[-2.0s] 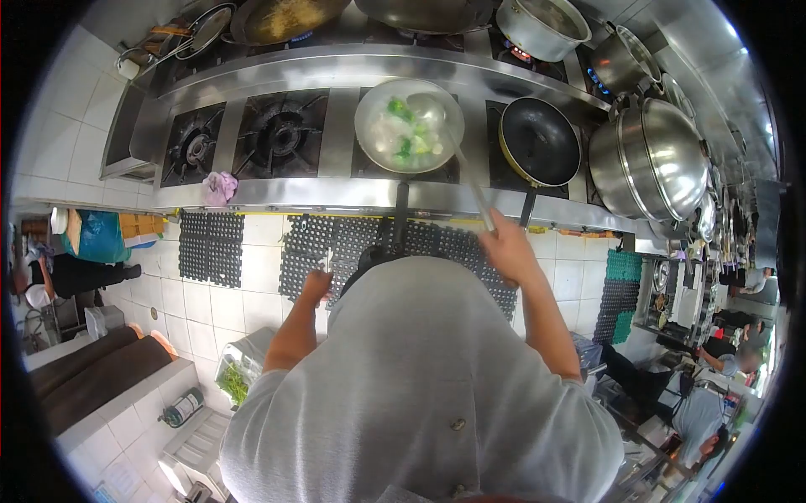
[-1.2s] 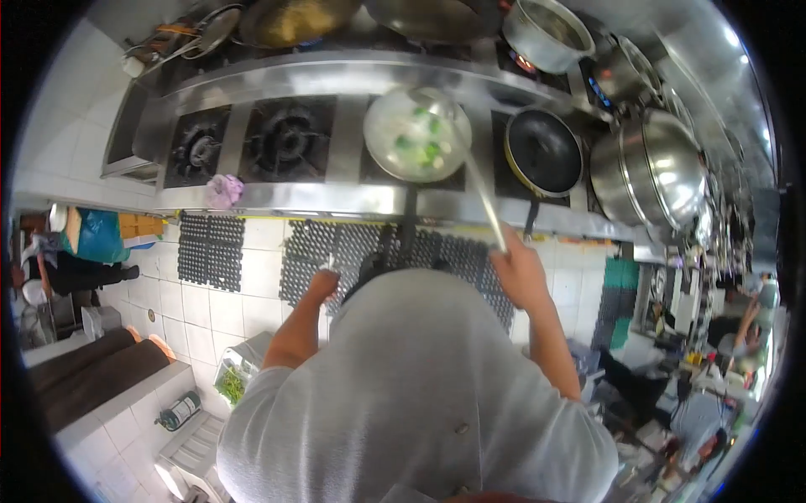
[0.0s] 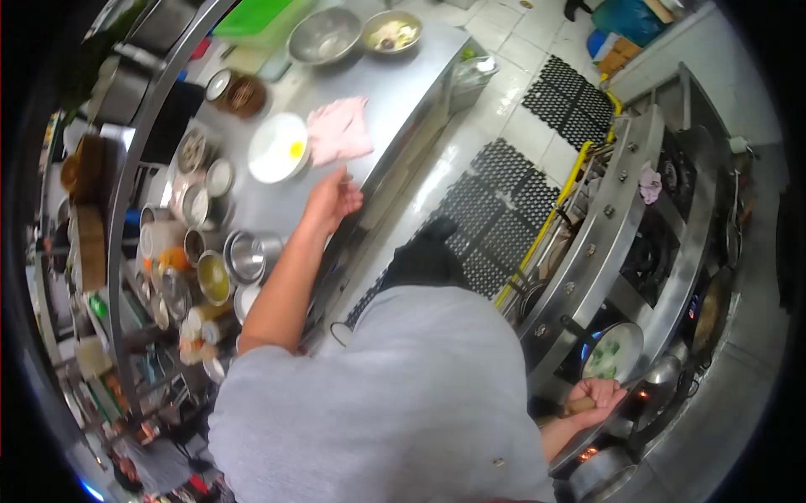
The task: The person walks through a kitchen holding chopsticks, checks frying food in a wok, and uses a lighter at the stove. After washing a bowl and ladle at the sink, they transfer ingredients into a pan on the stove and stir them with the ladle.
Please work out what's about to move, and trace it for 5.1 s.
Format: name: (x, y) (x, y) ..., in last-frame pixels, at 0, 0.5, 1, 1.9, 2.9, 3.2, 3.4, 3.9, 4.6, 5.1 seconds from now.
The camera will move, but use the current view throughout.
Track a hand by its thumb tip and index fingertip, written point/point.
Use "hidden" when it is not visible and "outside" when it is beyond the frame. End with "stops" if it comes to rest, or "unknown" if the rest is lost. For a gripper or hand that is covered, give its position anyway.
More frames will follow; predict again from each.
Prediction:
long steel ladle with wooden grip: (636, 380) (628, 380) (623, 405) (607, 377) (596, 386) (585, 383) (593, 378) (629, 348) (648, 60) (656, 30)
small steel bowl: (392, 33) (401, 33) (649, 216) (643, 371) (636, 202) (615, 178) (638, 182) (624, 117) (571, 31) (584, 18)
pale chopped ingredients: (393, 35) (400, 34) (644, 215) (616, 354) stops
left hand: (341, 162)/(350, 174) (412, 54)/(403, 50) (639, 209)/(636, 203) (649, 353)/(651, 355) (617, 201)/(615, 203) (594, 176)/(592, 180) (615, 169)/(615, 173) (602, 105)/(603, 109) (555, 35)/(555, 36) (574, 20)/(573, 22)
right hand: (627, 391)/(618, 392) (602, 390)/(599, 390) (592, 408)/(586, 399) (572, 374)/(578, 386) (564, 391)/(572, 394) (553, 384)/(556, 385) (570, 372)/(569, 381) (610, 329)/(602, 332) (649, 91)/(644, 92) (665, 56)/(660, 56)

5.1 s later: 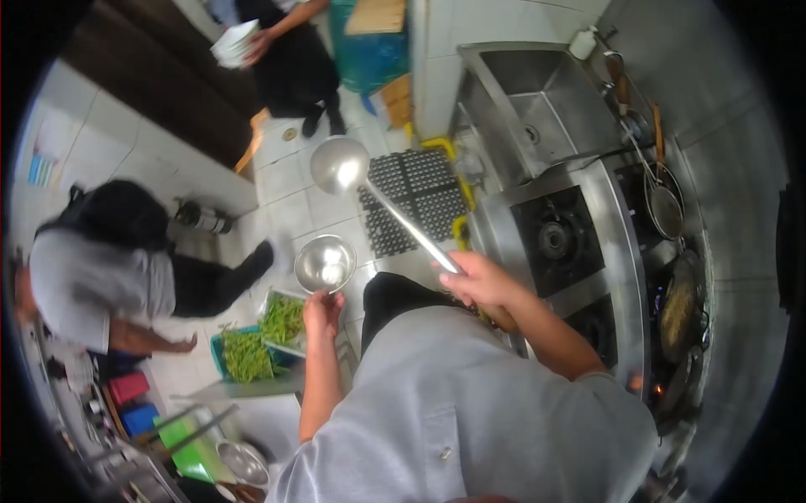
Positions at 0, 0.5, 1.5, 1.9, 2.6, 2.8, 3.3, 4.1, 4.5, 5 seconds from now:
long steel ladle with wooden grip: (397, 214) (532, 96) (590, 82) (565, 110) (555, 117) (556, 123) (553, 126) (555, 119) (580, 112) (602, 70)
small steel bowl: (325, 264) (390, 109) (524, 67) (560, 89) (551, 106) (569, 108) (567, 94) (561, 103) (573, 106) (566, 74)
left hand: (323, 289)/(324, 289) (375, 123)/(375, 124) (506, 61)/(505, 63) (547, 85)/(546, 88) (546, 92)/(544, 94) (565, 95)/(564, 96) (563, 85)/(567, 86) (552, 93)/(552, 94) (569, 93)/(569, 92) (564, 62)/(569, 63)
right hand: (443, 279)/(436, 271) (518, 107)/(515, 118) (574, 88)/(576, 99) (540, 106)/(547, 116) (521, 100)/(533, 115) (519, 102)/(530, 118) (515, 103)/(526, 119) (518, 99)/(531, 113) (544, 96)/(555, 111) (579, 80)/(595, 83)

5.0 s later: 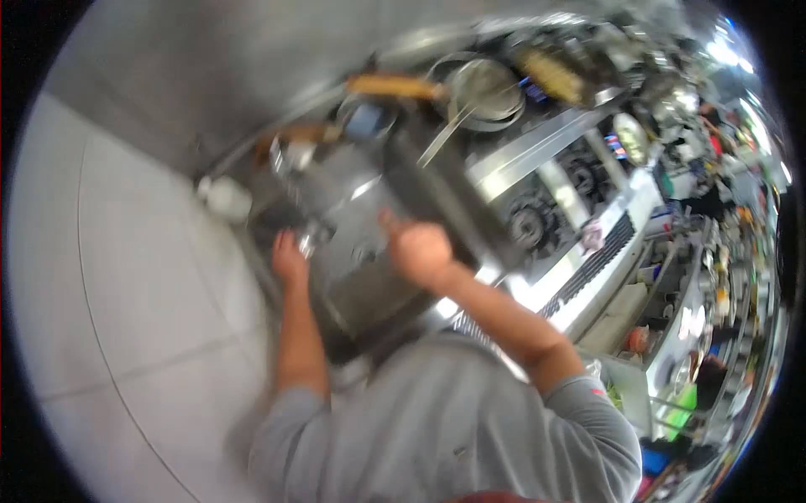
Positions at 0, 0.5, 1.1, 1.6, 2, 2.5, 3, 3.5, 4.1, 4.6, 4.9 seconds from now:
long steel ladle with wooden grip: (346, 195) (362, 199) (365, 201) (364, 199) (363, 200) (423, 232) (495, 292) (579, 333) (637, 320) (674, 301) (684, 293)
small steel bowl: (314, 236) (323, 238) (314, 229) (324, 220) (323, 222) (311, 247) (404, 296) (410, 300) (521, 289) (645, 254) (680, 234)
left hand: (293, 241)/(290, 233) (301, 234)/(298, 228) (295, 239)/(293, 235) (302, 219)/(297, 219) (307, 209)/(302, 208) (290, 252)/(285, 246) (392, 300)/(394, 297) (414, 304)/(417, 295) (563, 276)/(565, 265) (639, 243)/(638, 243) (672, 229)/(670, 227)
right hand: (401, 246)/(389, 214) (418, 259)/(401, 220) (417, 254)/(402, 221) (412, 254)/(401, 219) (413, 253)/(400, 219) (466, 275)/(459, 245) (527, 347)/(529, 322) (589, 378)/(595, 358) (631, 358)/(632, 349) (670, 324)/(668, 323) (681, 311)/(679, 311)

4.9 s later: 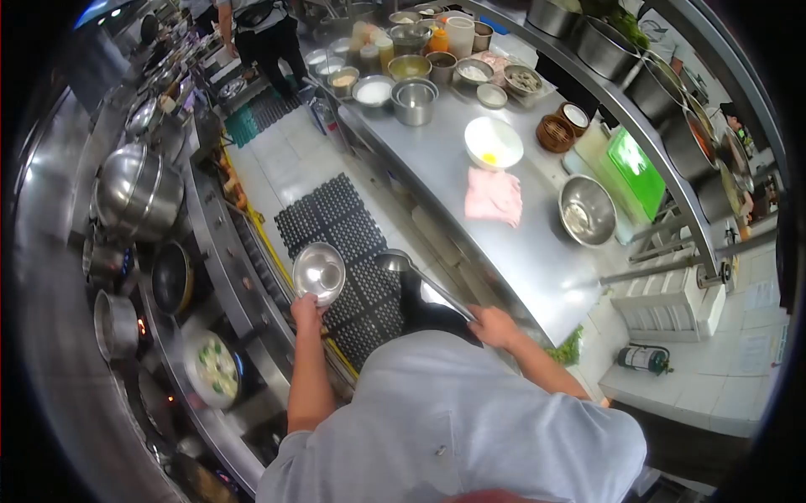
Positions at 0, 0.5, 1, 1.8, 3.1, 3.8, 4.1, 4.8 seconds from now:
long steel ladle with wooden grip: (436, 288) (386, 179) (356, 136) (359, 146) (288, 282) (272, 236) (276, 234) (261, 233)
small steel bowl: (319, 274) (321, 58) (404, 12) hidden (356, 42) hidden hidden hidden
steel canister with nested bowl: (414, 101) (414, 101) (414, 101) (414, 101) (356, 140) (329, 104) (348, 103) (321, 111)
left hand: (313, 295)/(311, 290) (297, 75)/(300, 79) (398, 14)/(394, 23) (305, 127)/(305, 122) (301, 275)/(298, 273) (281, 233)/(279, 228) (286, 229)/(283, 226) (269, 218)/(269, 220)
right hand: (472, 324)/(470, 310) (427, 203)/(423, 192) (380, 159)/(385, 153) (389, 166)/(389, 159) (366, 155)/(373, 151) (337, 100)/(345, 100) (356, 102)/(365, 102) (299, 159)/(306, 166)

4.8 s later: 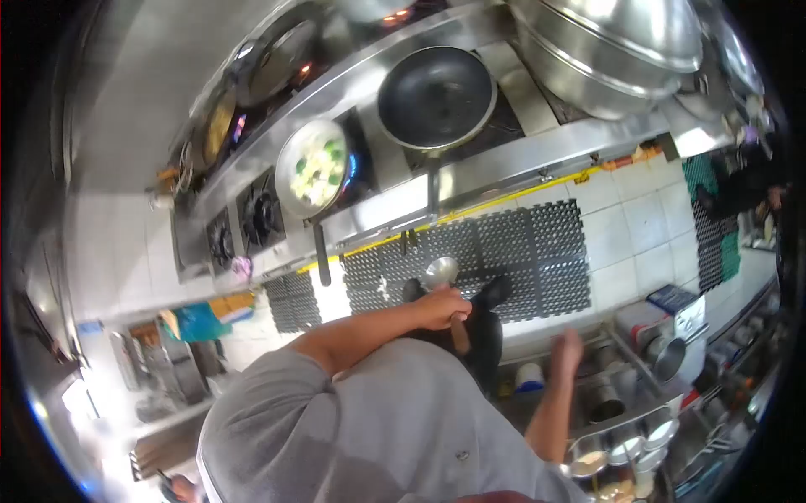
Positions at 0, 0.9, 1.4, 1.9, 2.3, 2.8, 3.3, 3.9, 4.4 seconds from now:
long steel ladle with wooden grip: (450, 299) (220, 305) (301, 215) (301, 209) (273, 235) (254, 236) (291, 202) (265, 233) (262, 230)
pale chopped ingredients: (317, 172) (317, 172) (317, 172) (309, 182) (295, 189) (283, 197) (302, 183) (291, 192) (287, 196)
left hand: (463, 319)/(461, 318) (232, 345)/(227, 335) (336, 377)/(330, 354) (306, 304)/(304, 292) (301, 251)/(315, 254) (332, 307)/(338, 312) (362, 359)/(362, 359) (354, 341)/(353, 338) (352, 340)/(353, 337)
right hand: (573, 336)/(564, 335) (265, 326)/(266, 315) (326, 246)/(333, 247) (313, 238)/(327, 238) (285, 247)/(287, 257) (265, 257)/(276, 263) (309, 237)/(323, 230) (275, 238)/(277, 249) (275, 253)/(287, 258)

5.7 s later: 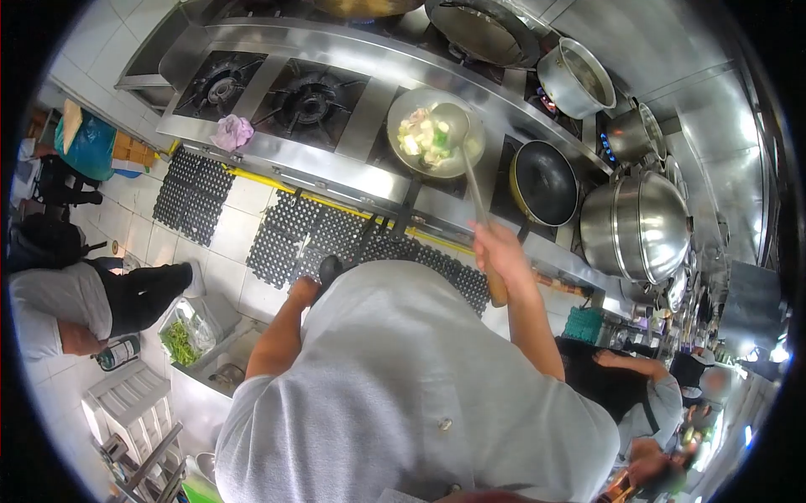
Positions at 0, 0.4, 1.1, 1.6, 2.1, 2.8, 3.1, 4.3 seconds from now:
long steel ladle with wooden grip: (474, 186) (474, 200) (489, 183) (454, 175) (461, 197) (456, 183) (449, 187) (446, 189)
pale chopped ingredients: (426, 138) (427, 134) (439, 137) (435, 141) (445, 147) (441, 145) (430, 143) (432, 145)
right hand: (478, 224)/(472, 233) (483, 257)/(485, 262) (482, 236)/(487, 228) (454, 227)/(467, 209) (482, 173)/(458, 174) (439, 188)/(431, 186) (450, 240)/(466, 213) (446, 240)/(455, 223)

